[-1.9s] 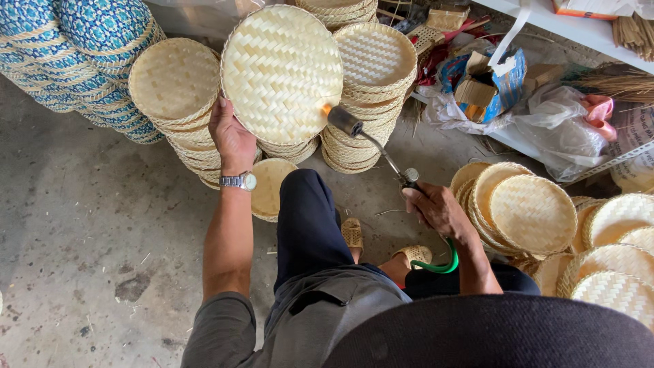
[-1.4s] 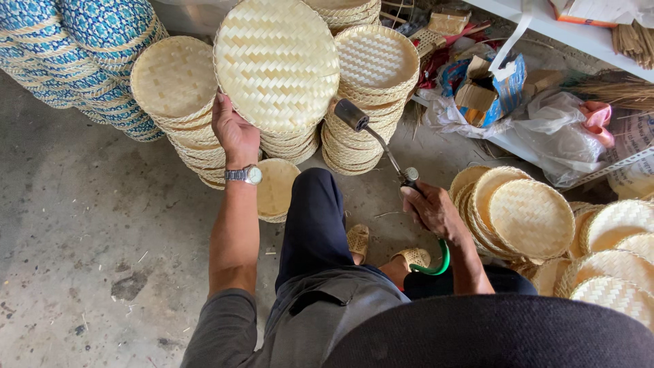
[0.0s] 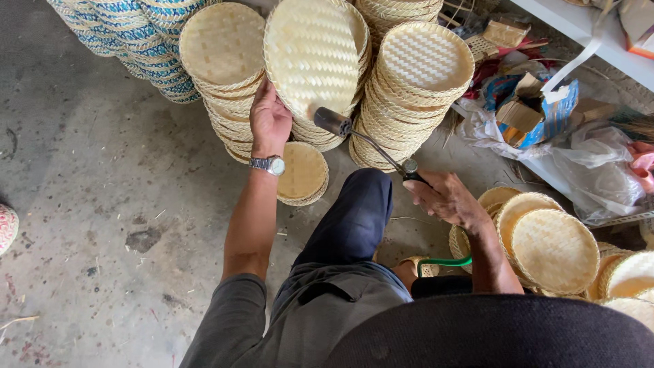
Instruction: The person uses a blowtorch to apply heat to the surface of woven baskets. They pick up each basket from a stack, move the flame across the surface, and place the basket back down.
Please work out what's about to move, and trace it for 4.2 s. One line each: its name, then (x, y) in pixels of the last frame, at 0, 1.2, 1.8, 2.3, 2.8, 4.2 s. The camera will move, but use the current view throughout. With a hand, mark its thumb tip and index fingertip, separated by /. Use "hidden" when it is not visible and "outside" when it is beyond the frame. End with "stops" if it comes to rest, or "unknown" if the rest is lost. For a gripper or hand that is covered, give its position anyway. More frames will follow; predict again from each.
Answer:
blowtorch with green hose: (388, 157) (466, 172) (532, 203) (588, 240) (575, 236) (503, 192)
round woven bamboo basket: (312, 57) (292, 174) stops
round woven bamboo basket: (554, 251) (554, 251) (554, 251) (554, 251) (557, 254) (435, 70)
left hand: (270, 85)/(270, 69) (297, 211)/(297, 190) (331, 175)/(321, 159) (484, 244)/(488, 235) (522, 246)/(508, 229) (388, 114)/(386, 109)
right hand: (408, 183)/(419, 201) (469, 209)/(464, 222) (523, 234)/(510, 245) (570, 263)/(552, 267) (557, 262)/(538, 268) (494, 229)/(492, 234)

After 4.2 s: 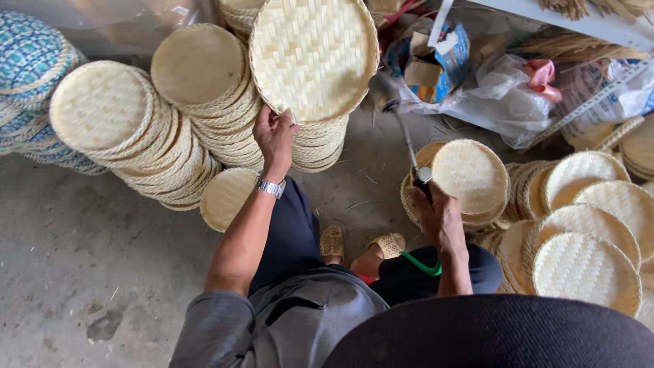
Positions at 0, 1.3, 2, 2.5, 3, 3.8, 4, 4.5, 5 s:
blowtorch with green hose: (411, 151) (371, 125) (376, 107) (376, 96) (365, 94) (344, 139) (370, 137) (368, 96) (387, 76)
round woven bamboo basket: (314, 54) (247, 64) (255, 70) (265, 81) (283, 88) (290, 76) (282, 75) (304, 89) (323, 120)
left hand: (288, 110)/(285, 105) (233, 123)/(224, 113) (233, 128)/(223, 113) (237, 130)/(227, 116) (252, 132)/(242, 117) (264, 124)/(255, 112) (255, 125)/(246, 111) (283, 146)/(280, 138) (311, 168)/(301, 162)
right hand: (413, 189)/(416, 192) (385, 152)/(389, 157) (390, 139)/(396, 152) (393, 128)/(400, 150) (385, 126)/(393, 147) (366, 166)/(375, 175) (386, 165)/(391, 172) (366, 136)/(377, 145) (368, 126)/(381, 130)

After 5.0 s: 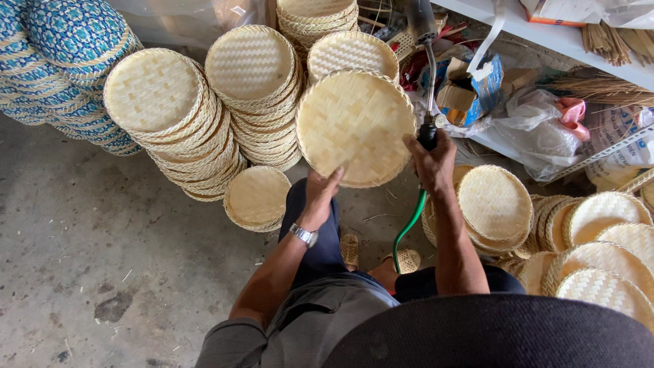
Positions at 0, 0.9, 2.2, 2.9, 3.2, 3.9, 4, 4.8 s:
blowtorch with green hose: (430, 92) (437, 109) (409, 124) (400, 107) (414, 121) (407, 157) (407, 149) (400, 170)
round woven bamboo basket: (356, 128) (362, 135) (307, 101) (307, 91) (305, 88) (306, 77) (305, 73) (297, 67)
left hand: (338, 173)/(328, 166) (315, 144)/(311, 141) (265, 129)/(261, 119) (268, 131)/(265, 121) (267, 131)/(262, 119) (273, 127)/(268, 117) (275, 127)/(270, 117) (271, 122)/(267, 115)
right hand: (405, 137)/(417, 143) (440, 148)/(442, 154) (422, 158)/(429, 162) (418, 143)/(423, 153) (427, 152)/(429, 164) (421, 187)/(419, 191) (421, 183)/(420, 187) (417, 199)/(419, 217)

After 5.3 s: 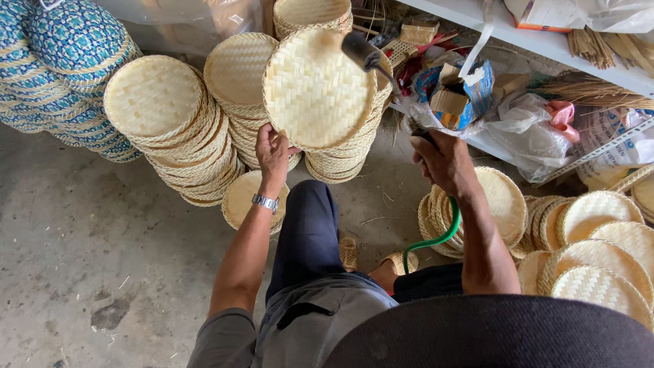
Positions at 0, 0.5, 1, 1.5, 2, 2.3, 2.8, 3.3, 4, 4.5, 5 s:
blowtorch with green hose: (403, 104) (434, 139) (403, 146) (360, 142) (388, 145) (359, 146) (353, 167) (372, 164) (379, 150) stops
round woven bamboo basket: (320, 88) (310, 76) (279, 81) (276, 109) (270, 104) (298, 95) (274, 73) (252, 76) (256, 72) (244, 83) (239, 106)
left hand: (284, 132)/(281, 122) (281, 130)/(268, 86) (271, 99)/(257, 83) (248, 102)/(249, 100) (206, 102)/(218, 112) (248, 109)/(255, 107) (231, 110)/(236, 100) (206, 120)/(213, 107) (204, 113)/(208, 98) (189, 117)/(191, 103) (170, 119)/(181, 111)
right hand: (418, 142)/(417, 158) (442, 174)/(440, 193) (414, 181)/(414, 197) (376, 170)/(383, 189) (402, 173)/(404, 193) (376, 174)/(383, 190) (375, 194)/(381, 197) (390, 189)/(396, 204) (392, 182)/(396, 199) (395, 176)/(401, 196) (397, 176)/(401, 194)

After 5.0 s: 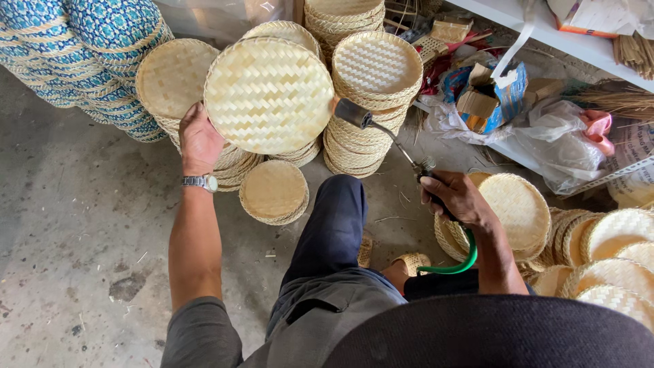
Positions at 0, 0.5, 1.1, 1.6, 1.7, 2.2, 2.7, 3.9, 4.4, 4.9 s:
blowtorch with green hose: (404, 150) (404, 146) (361, 147) (367, 162) (376, 144) (408, 139) (440, 153) (501, 169) (497, 164) (507, 167)
round woven bamboo basket: (269, 95) (278, 119) (300, 93) (279, 90) (278, 103) (262, 166) (273, 170) (271, 183) stops
left hand: (200, 104)/(212, 96) (220, 105)/(226, 102) (256, 100)/(261, 92) (225, 102)/(229, 93) (227, 113)/(233, 106) (278, 183)/(280, 177) (287, 203)/(293, 197) (353, 165)/(353, 148) (460, 220)/(457, 217) (474, 199)/(470, 193)
right hand: (423, 178)/(426, 198) (422, 171)/(426, 192) (385, 174)/(395, 192) (391, 183)/(398, 192) (391, 172)/(395, 179) (419, 175)/(421, 189) (447, 189)/(444, 201) (495, 201)/(484, 213) (490, 193)/(486, 208) (498, 198)/(488, 209)

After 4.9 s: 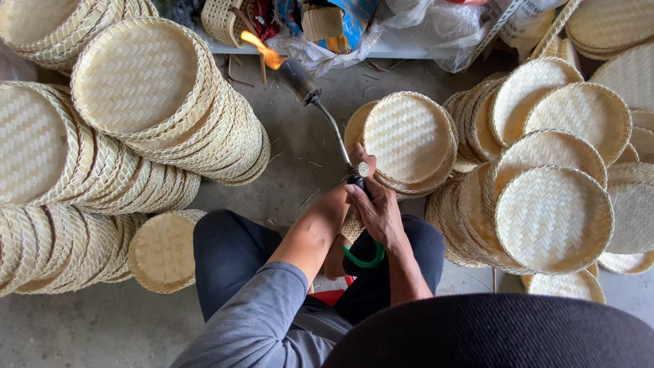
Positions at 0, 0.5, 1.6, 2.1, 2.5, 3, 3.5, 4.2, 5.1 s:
blowtorch with green hose: (342, 146) (356, 155) (241, 183) (237, 163) (228, 165) (213, 163) (201, 160) (174, 214) (212, 138)
round woven bamboo basket: (408, 137) (310, 119) (35, 156) (45, 158) (50, 166) (70, 172) (85, 176) (127, 164) (129, 174)
left hand: (370, 151)/(362, 148) (293, 164)/(289, 157) (100, 210)/(66, 207) (99, 218)/(68, 211) (97, 226)/(63, 218) (99, 230)/(69, 219) (103, 232)/(75, 218) (131, 216)/(107, 205) (170, 235)/(156, 231)
right hand: (350, 187)/(351, 200) (362, 194)/(359, 205) (272, 222)/(289, 220) (269, 199)/(286, 205) (263, 196)/(282, 208) (252, 195)/(275, 210) (242, 196)/(262, 209) (215, 242)/(242, 241) (222, 193)/(255, 184)

